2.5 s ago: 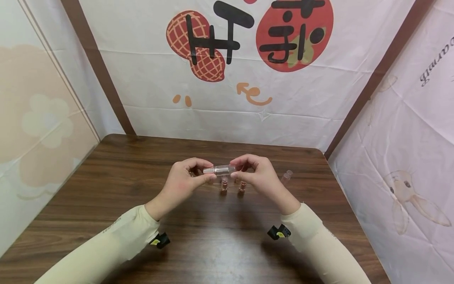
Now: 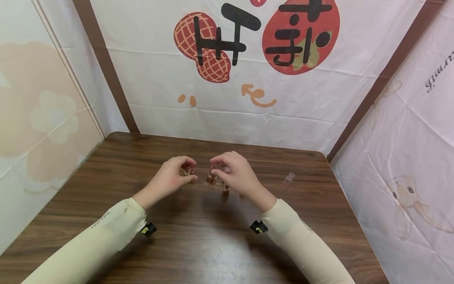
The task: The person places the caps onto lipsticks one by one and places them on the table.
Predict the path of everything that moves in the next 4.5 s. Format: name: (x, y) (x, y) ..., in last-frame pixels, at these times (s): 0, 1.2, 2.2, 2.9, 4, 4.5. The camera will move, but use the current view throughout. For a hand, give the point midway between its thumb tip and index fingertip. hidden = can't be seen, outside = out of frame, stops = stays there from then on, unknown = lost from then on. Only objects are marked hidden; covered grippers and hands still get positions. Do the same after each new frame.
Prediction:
rose-gold lipstick tube: (211, 177) (211, 186) stops
clear lipstick cap: (214, 170) (213, 179) (212, 181) stops
rose-gold lipstick tube: (187, 172) (185, 170) (178, 162) (180, 165) (191, 175) (194, 175)
left hand: (188, 171) (180, 175) (174, 166) (175, 169) (180, 178) (183, 178)
right hand: (202, 168) (201, 180) (201, 180) (230, 171) (277, 174) (280, 177)

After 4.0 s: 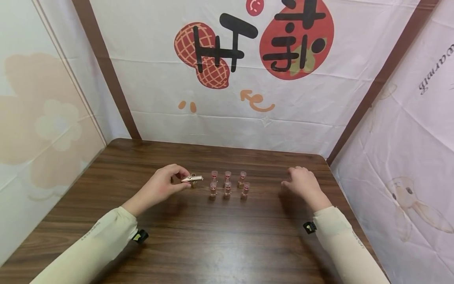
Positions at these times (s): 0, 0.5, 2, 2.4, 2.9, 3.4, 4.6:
rose-gold lipstick tube: (192, 179) (194, 178) (199, 176) (206, 178) (213, 179) (217, 180) (219, 179)
clear lipstick cap: hidden hidden (274, 165) (253, 172) (241, 175) (236, 179) (227, 179)
left hand: (181, 182) (184, 182) (187, 179) (194, 181) (200, 182) (204, 182) (206, 182)
right hand: (277, 177) (279, 180) (270, 165) (250, 172) (238, 174) (229, 179) (222, 179)

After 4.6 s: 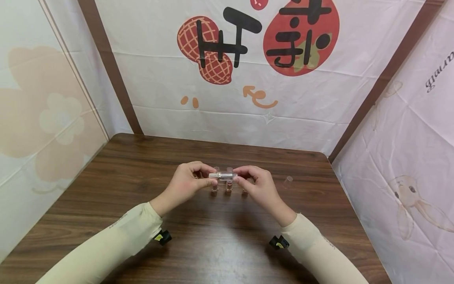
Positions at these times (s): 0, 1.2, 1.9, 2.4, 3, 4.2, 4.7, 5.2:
rose-gold lipstick tube: (221, 175) (221, 181) (222, 196) (220, 201) stops
clear lipstick cap: (229, 175) (226, 175) (224, 189) (221, 194) stops
rose-gold lipstick tube: hidden (195, 173) (195, 176) (194, 176) (195, 176) (186, 178) (195, 175) (198, 170)
left hand: (208, 178) (193, 171) (188, 171) (188, 177) (187, 179) (181, 182) (185, 179) (185, 175)
right hand: (224, 176) (217, 172) (213, 188) (212, 194) (212, 196) (270, 174) (280, 181) (279, 183)

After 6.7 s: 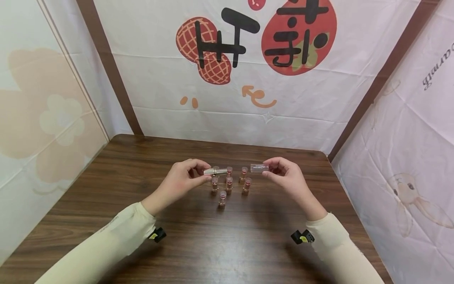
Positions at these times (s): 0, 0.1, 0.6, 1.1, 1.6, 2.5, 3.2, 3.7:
rose-gold lipstick tube: (216, 171) (217, 171) (224, 173) (225, 174) (228, 174) (229, 175) (237, 183) (240, 195)
clear lipstick cap: (259, 168) (257, 168) (247, 171) (241, 173) (238, 174) (236, 173) (241, 176) (242, 187)
left hand: (201, 175) (203, 174) (210, 175) (212, 177) (215, 177) (216, 178) (209, 184) (204, 187)
right hand: (254, 169) (253, 169) (243, 172) (237, 173) (233, 175) (231, 173) (232, 175) (230, 187)

